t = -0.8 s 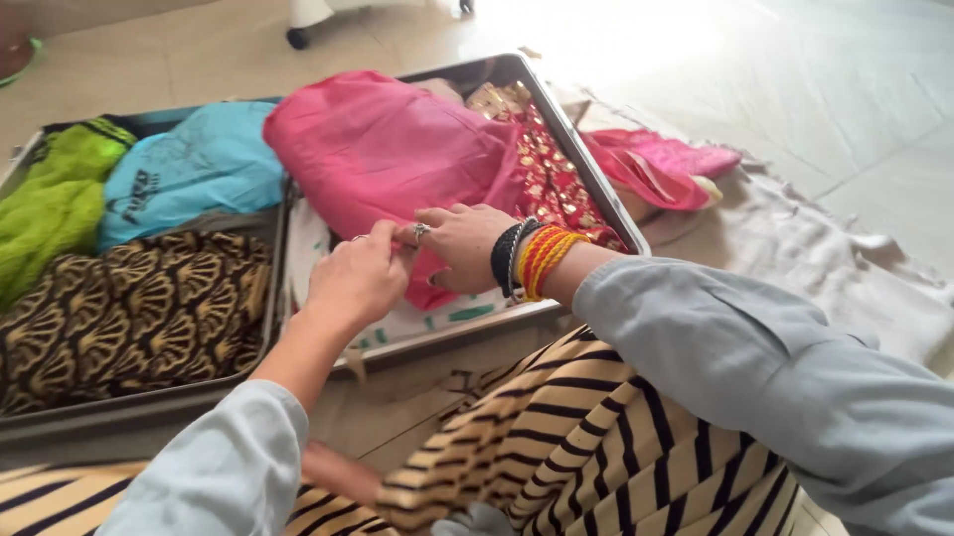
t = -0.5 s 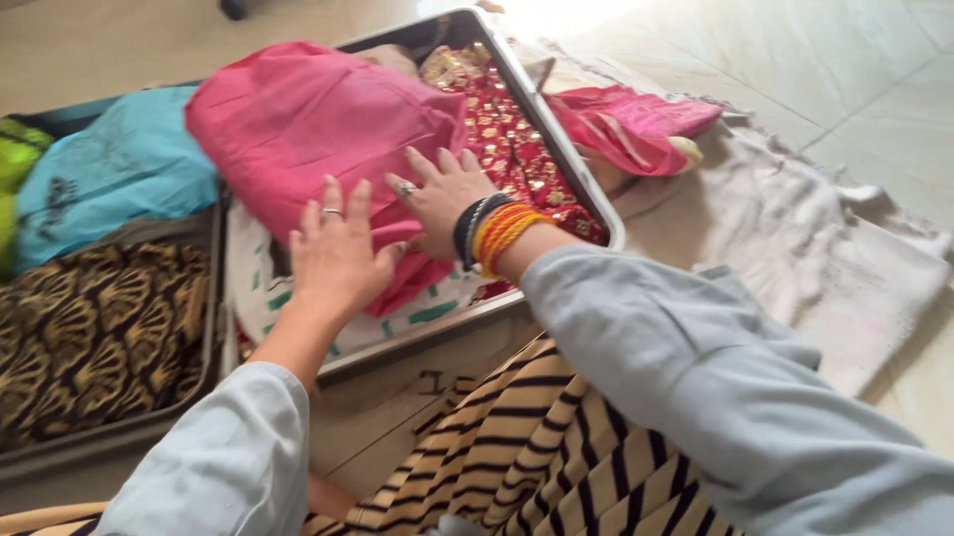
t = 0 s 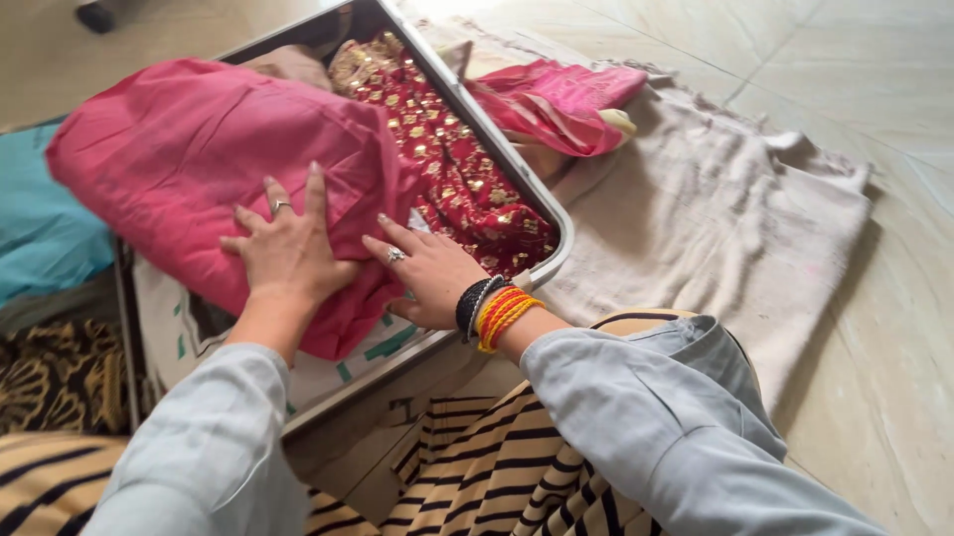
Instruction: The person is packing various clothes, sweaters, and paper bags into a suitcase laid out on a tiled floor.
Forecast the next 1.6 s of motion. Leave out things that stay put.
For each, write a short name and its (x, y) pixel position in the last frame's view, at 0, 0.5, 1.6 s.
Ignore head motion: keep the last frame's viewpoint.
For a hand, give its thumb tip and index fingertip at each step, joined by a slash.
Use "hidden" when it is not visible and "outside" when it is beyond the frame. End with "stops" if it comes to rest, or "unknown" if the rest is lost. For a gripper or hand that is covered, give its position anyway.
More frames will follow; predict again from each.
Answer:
pink cloth bag bundle: (227, 179) (286, 196) (375, 144)
left hand: (351, 270)/(313, 155) (350, 281)/(364, 256) (386, 229)/(341, 237)
right hand: (396, 310)/(366, 234) (406, 223)/(393, 247) (471, 210)/(502, 194)

